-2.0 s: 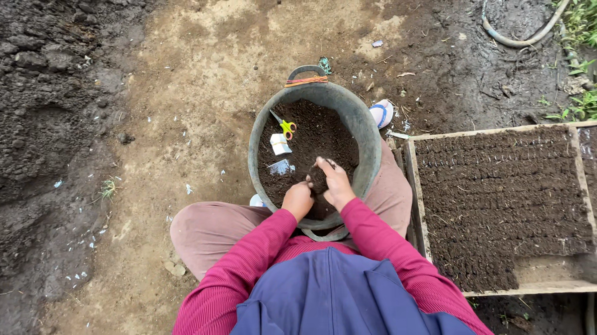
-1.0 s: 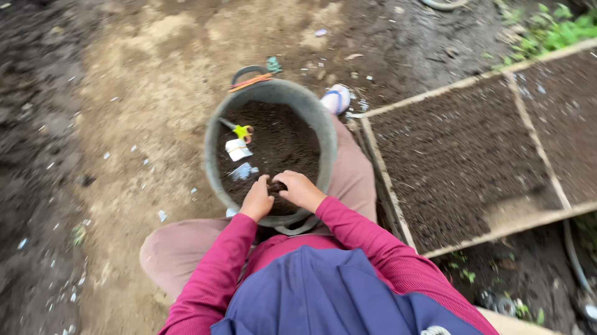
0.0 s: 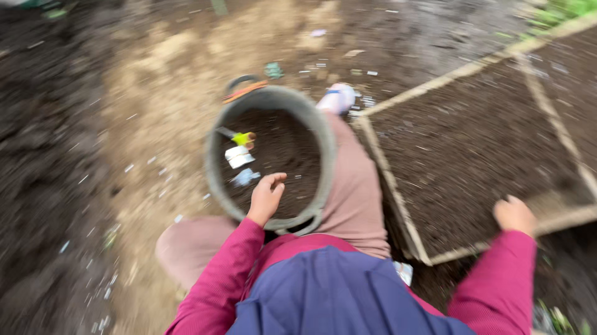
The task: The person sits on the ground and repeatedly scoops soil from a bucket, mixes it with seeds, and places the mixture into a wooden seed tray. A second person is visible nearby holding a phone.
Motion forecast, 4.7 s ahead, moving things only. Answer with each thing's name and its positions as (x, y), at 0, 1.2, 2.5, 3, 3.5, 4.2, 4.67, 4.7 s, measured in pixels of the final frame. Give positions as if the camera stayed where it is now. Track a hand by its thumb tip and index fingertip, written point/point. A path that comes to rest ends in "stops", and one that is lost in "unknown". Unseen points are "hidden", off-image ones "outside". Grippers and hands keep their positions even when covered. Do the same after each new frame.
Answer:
small plastic seedling bag: hidden (219, 173) (261, 197) (251, 193) (267, 193) (264, 187) stops
loose bunch of flat plastic bags: (244, 178) (224, 183) stops
left hand: (279, 186)/(284, 178) (216, 179)/(212, 175) (256, 193)/(259, 191) (248, 191)/(254, 191) (264, 193)/(268, 188) (274, 195)/(270, 194) (260, 199)/(257, 184) (263, 198)/(261, 185)
right hand: (499, 205)/(502, 200) (220, 176)/(220, 172) (268, 190)/(269, 190) (269, 190)/(264, 182) (267, 182)/(272, 185) (252, 169)/(250, 175) (263, 196)/(259, 182) (266, 195)/(261, 183)

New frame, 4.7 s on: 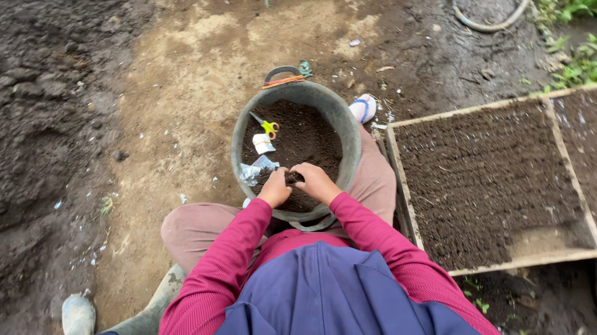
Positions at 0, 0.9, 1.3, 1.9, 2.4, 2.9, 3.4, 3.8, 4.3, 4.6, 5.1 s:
left hand: (288, 188)/(287, 175) (378, 211)/(390, 202) (255, 182)/(258, 174) (236, 170)/(243, 163) (254, 169)/(252, 172) (253, 174)/(254, 173) (255, 180)/(255, 180) (250, 180)/(252, 182) (250, 182)/(251, 184) (249, 182)/(251, 185) (258, 173)/(257, 165)
right hand: (295, 185)/(292, 172) (509, 248)/(513, 240) (420, 175)/(418, 159) (340, 176)/(340, 169) (327, 178)/(335, 168) (309, 173)/(316, 160) (289, 183)/(299, 178) (280, 204)/(290, 188) (258, 213)/(254, 218) (222, 145)/(217, 123) (268, 159)/(264, 150)

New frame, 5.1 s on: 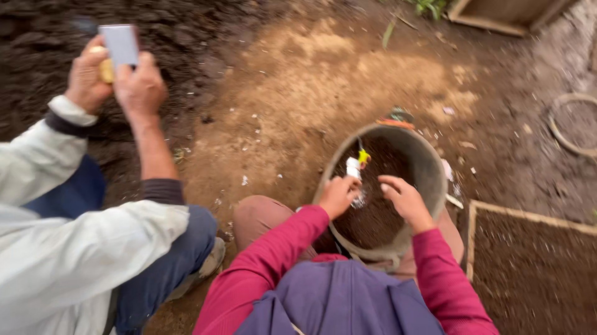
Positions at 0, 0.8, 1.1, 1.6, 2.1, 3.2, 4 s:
small plastic seedling bag: (357, 196) (372, 230) (373, 216) (365, 208) (375, 212) (395, 211) hidden
left hand: (356, 193)/(358, 186) (368, 223)/(370, 223) (367, 211)/(367, 215) (363, 206)/(367, 203) (376, 224)/(372, 217) (390, 220)/(390, 213) (433, 240)/(434, 235)
right hand: (381, 186)/(378, 177) (382, 231)/(380, 228) (374, 224)/(372, 221) (354, 233)/(359, 223) (395, 187)/(391, 190) (407, 218)/(405, 209) outside

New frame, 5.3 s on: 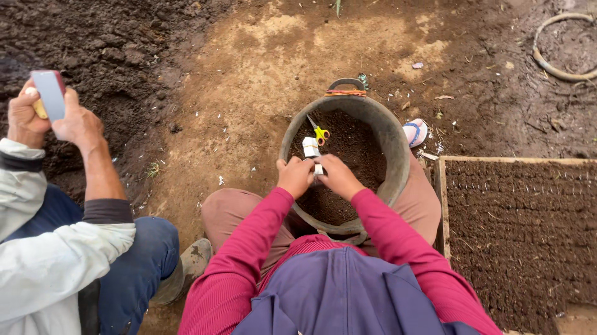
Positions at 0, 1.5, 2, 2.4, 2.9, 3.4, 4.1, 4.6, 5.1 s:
small plastic seedling bag: (318, 170) (321, 176) (334, 191) (338, 188) (339, 187) (589, 290) hidden hidden hidden
small plastic seedling bag: hidden (322, 203) (322, 203) (322, 203) (322, 203) (322, 203) hidden hidden (349, 177)
left hand: (312, 173)/(311, 173) (318, 178)/(323, 174) (337, 197)/(335, 194) (340, 198)/(338, 199) (331, 195)/(332, 184) (476, 251)/(491, 246) (352, 196)/(350, 196) (334, 194)/(333, 192) (354, 185)/(352, 170)
right hand: (317, 175)/(315, 160) (324, 215)/(330, 206) (349, 159)/(345, 166) (338, 171)/(334, 171) (341, 192)/(340, 182) (579, 292)/(588, 283) (572, 296)/(572, 293) (422, 193)/(414, 180) (354, 178)/(355, 178)

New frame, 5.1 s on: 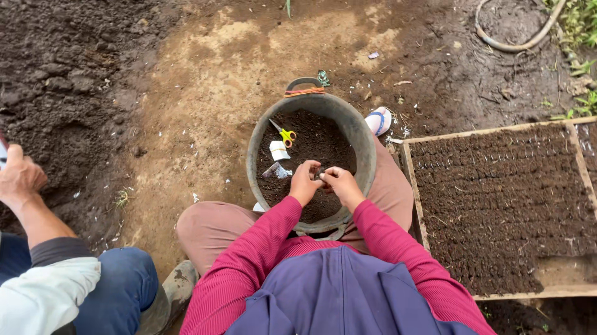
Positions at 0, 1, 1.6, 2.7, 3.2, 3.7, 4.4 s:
small plastic seedling bag: (319, 174) (318, 189) (301, 189) (308, 187) (304, 184) (415, 186) hidden
left hand: (322, 182)/(318, 166) (313, 183)/(313, 181) (293, 181)/(296, 185) (307, 194)/(303, 191) (298, 189)/(300, 177) (395, 196)/(402, 194) (368, 194)/(376, 184)
right hand: (321, 175)/(322, 175) (318, 181)/(316, 179) (312, 191)/(303, 185) (307, 156)/(302, 172) (300, 193)/(298, 173) (430, 193)/(432, 179) (544, 259)/(539, 260)

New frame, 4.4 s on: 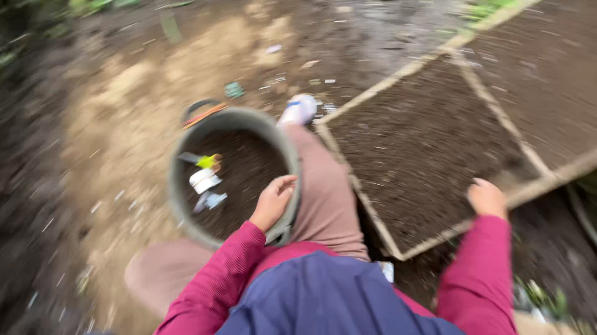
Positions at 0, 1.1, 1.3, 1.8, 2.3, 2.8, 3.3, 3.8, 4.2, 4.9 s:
small plastic seedling bag: hidden hidden (189, 203) (201, 200) (226, 223) (228, 220) (228, 211) (238, 211) (226, 207) (274, 188)
loose bunch of flat plastic bags: (210, 201) (197, 193) (199, 190) (192, 190) (204, 198) stops
left hand: (291, 194)/(297, 181) (186, 207)/(185, 213) (190, 208)/(183, 205) (193, 199)/(189, 194) (220, 215)/(224, 214) (223, 219)/(228, 219) (224, 214)/(228, 207) (242, 220)/(238, 216) (235, 216)/(235, 210) (278, 201)/(280, 199)
right hand: (477, 190)/(476, 192) (209, 193)/(203, 183) (192, 205)/(191, 200) (203, 195)/(202, 189) (235, 219)/(233, 216) (238, 213)/(224, 215) (253, 226)/(252, 217) (220, 181)/(219, 195) (223, 205)/(212, 200) (274, 196)/(273, 184)

